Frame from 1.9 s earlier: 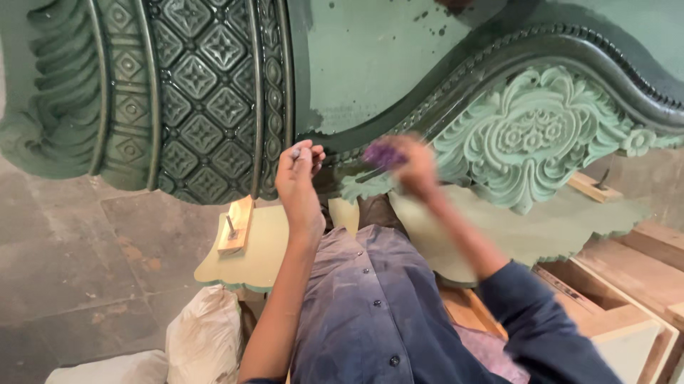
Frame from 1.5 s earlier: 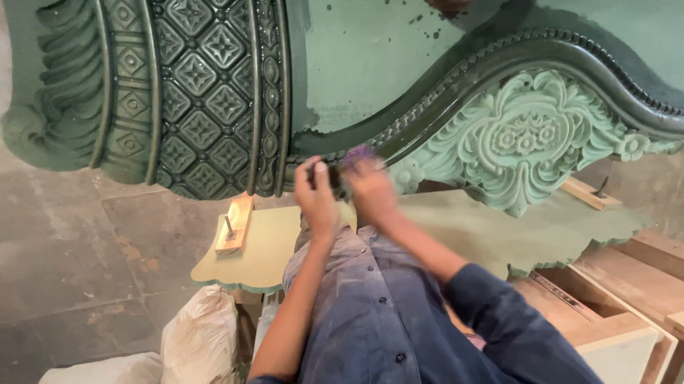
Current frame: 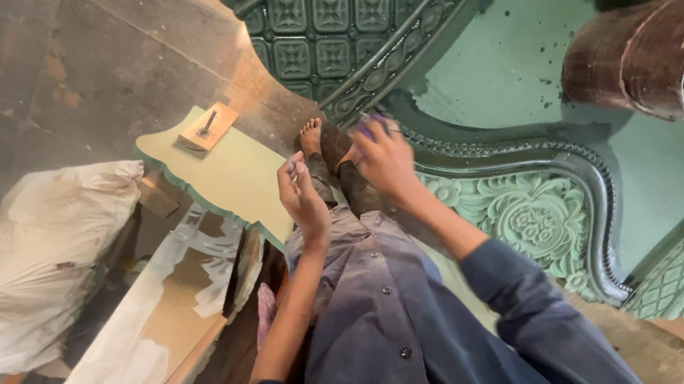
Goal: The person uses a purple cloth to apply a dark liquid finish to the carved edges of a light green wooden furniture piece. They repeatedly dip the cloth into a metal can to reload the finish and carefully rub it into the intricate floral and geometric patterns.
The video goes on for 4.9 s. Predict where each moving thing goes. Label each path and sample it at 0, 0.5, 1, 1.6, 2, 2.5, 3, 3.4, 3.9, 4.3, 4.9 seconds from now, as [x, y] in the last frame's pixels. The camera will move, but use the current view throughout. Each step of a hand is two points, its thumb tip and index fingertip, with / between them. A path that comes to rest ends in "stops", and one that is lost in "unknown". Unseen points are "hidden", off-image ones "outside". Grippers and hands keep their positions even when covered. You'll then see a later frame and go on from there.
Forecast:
purple cloth: [370, 128] [389, 154] [390, 156] [359, 119] [409, 140] [420, 150] [469, 128] [331, 114] [352, 129] [365, 133] [375, 137]
left hand: [298, 165]/[301, 154] [300, 168]/[302, 156] [302, 172]/[306, 161] [302, 178]/[306, 168] [302, 177]/[307, 167] [306, 179]/[312, 170] [303, 180]/[309, 171] [302, 179]/[306, 168] [300, 178]/[306, 167] [300, 180]/[305, 169] [308, 180]/[312, 170]
right hand: [369, 156]/[360, 137] [390, 171]/[378, 153] [385, 171]/[373, 148] [371, 150]/[355, 131] [400, 156]/[392, 138] [418, 160]/[415, 139] [461, 136]/[456, 121] [349, 133]/[337, 102] [356, 152]/[356, 125] [368, 153]/[364, 123] [382, 163]/[379, 136]

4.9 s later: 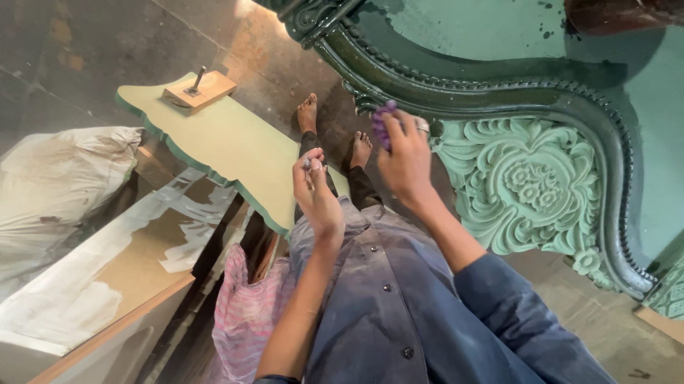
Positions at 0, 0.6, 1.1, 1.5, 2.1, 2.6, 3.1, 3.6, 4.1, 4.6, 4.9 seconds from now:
purple cloth: [383, 123] [403, 131] [411, 146] [423, 139] [423, 133] [389, 149] [375, 147] [400, 115] [398, 124] [401, 140] [428, 115]
left hand: [314, 160]/[319, 151] [317, 158]/[322, 151] [319, 156]/[324, 149] [361, 137]/[364, 131] [381, 127]/[383, 120] [377, 133]/[380, 126] [358, 117]/[360, 108] [352, 98]/[354, 92] [356, 89]/[360, 82] [357, 82]/[360, 75] [360, 91]/[364, 81]
right hand: [388, 150]/[386, 122] [406, 157]/[401, 126] [416, 166]/[410, 135] [425, 159]/[423, 129] [412, 156]/[423, 130] [387, 168]/[400, 144] [368, 159]/[385, 136] [381, 131]/[398, 112] [384, 140]/[401, 120] [387, 153]/[398, 140] [405, 129]/[416, 112]

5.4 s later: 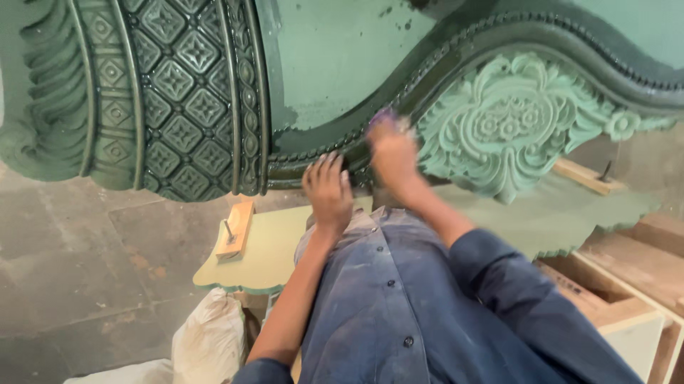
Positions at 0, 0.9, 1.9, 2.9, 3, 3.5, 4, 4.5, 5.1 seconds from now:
purple cloth: [383, 122] [449, 62] [390, 67] [609, 119] [654, 139] [642, 91] [422, 123] [456, 94] outside
left hand: [343, 175]/[338, 160] [358, 148]/[348, 136] [380, 136]/[371, 123] [568, 132]/[568, 120] [567, 131]/[567, 120] [535, 138]/[533, 127] [435, 180]/[427, 170] [391, 208]/[379, 200] [526, 36]/[511, 16]
right hand: [379, 150]/[373, 135] [442, 98]/[433, 70] [384, 91]/[385, 71] [595, 141]/[604, 124] [638, 157]/[646, 140] [619, 103]/[631, 88] [423, 144]/[412, 129] [462, 118]/[453, 106] outside

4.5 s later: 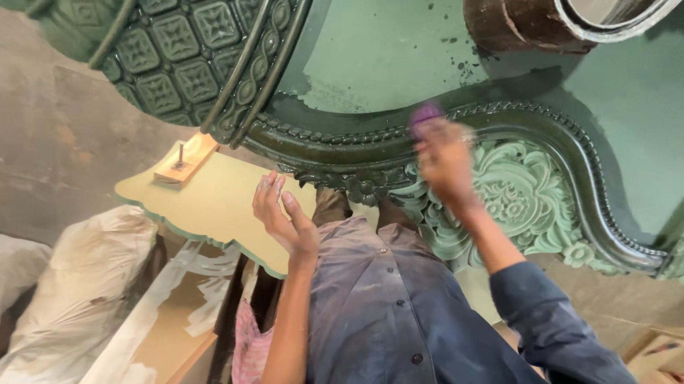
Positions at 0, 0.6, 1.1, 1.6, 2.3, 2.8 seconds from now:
purple cloth: [426, 119] [637, 61] outside outside outside outside
left hand: [288, 194]/[282, 179] [523, 86]/[521, 55] outside outside outside outside
right hand: [418, 149]/[417, 131] [651, 70]/[652, 46] outside outside outside outside

